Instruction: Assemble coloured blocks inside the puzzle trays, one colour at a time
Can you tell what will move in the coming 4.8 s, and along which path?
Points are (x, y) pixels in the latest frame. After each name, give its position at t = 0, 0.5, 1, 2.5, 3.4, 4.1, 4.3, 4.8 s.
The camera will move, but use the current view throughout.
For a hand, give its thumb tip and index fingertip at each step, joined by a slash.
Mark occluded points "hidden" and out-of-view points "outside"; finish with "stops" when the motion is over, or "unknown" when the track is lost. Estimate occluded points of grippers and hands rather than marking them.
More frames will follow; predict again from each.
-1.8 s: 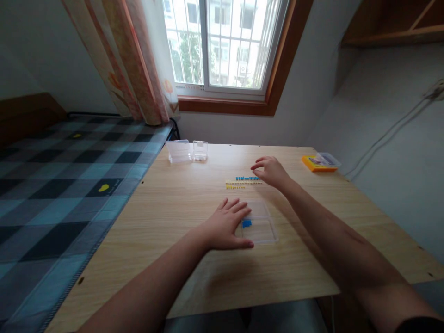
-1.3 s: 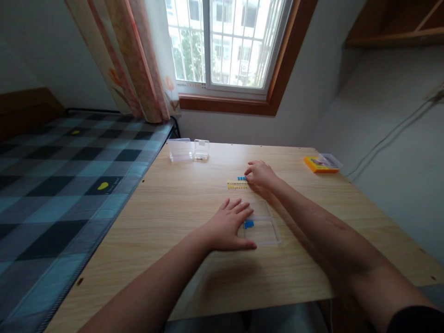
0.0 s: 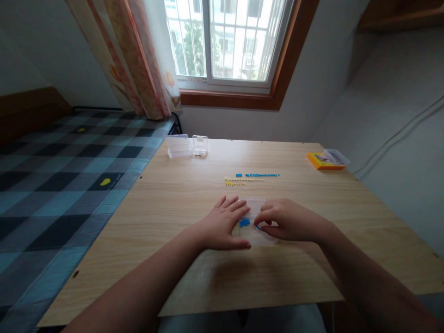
small blue block: (255, 225) (255, 236) (248, 225) stops
right hand: (264, 228)/(256, 231) (264, 233)/(257, 240) (256, 232)/(253, 237) (256, 232)/(260, 239) (250, 232)/(248, 238) (260, 222)/(255, 226) (265, 209)/(258, 211) (260, 229)/(254, 234)

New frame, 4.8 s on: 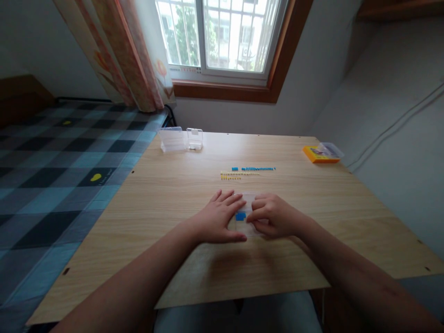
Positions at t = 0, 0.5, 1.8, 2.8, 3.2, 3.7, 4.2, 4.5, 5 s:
small blue block: (243, 169) (243, 169) (243, 169) (243, 169) (243, 169) (240, 169) (260, 179) (251, 224) (251, 223)
right hand: (255, 222)/(249, 227) (251, 223)/(249, 229) (270, 184)/(264, 186) (264, 166)/(261, 164) (245, 165)/(244, 166) (243, 168)/(243, 169) (260, 180)/(259, 182) (253, 224)/(249, 228) (254, 223)/(252, 228)

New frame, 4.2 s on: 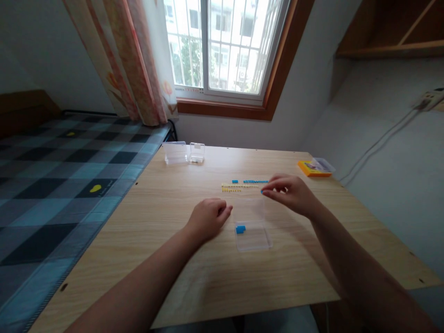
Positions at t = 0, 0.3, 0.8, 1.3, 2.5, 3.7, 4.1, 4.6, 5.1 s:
clear hinged puzzle tray: (251, 226) (251, 226) (251, 226) (251, 226) (250, 225) (244, 231) stops
small blue block: (262, 191) (253, 236) (252, 235) (245, 230) (245, 230) (238, 239) stops
left hand: (231, 207)/(221, 220) (235, 209)/(231, 216) (237, 221)/(233, 225) (236, 221)/(231, 228) (237, 222)/(231, 229) (233, 225)/(223, 232) (230, 230)/(214, 239) (225, 220)/(211, 238) (227, 225)/(212, 240)
right hand: (261, 193)/(260, 195) (255, 236)/(251, 240) (256, 235)/(254, 241) (251, 233)/(251, 239) (253, 235)/(257, 242) (268, 206)/(264, 208) (273, 191)/(270, 193) (248, 175)/(246, 175) (235, 182)/(234, 182)

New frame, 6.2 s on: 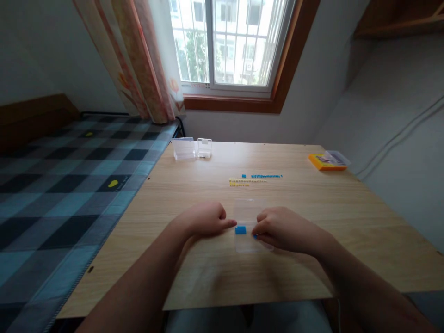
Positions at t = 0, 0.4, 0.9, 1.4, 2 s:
small blue block: (255, 235) (256, 240) (247, 228) stops

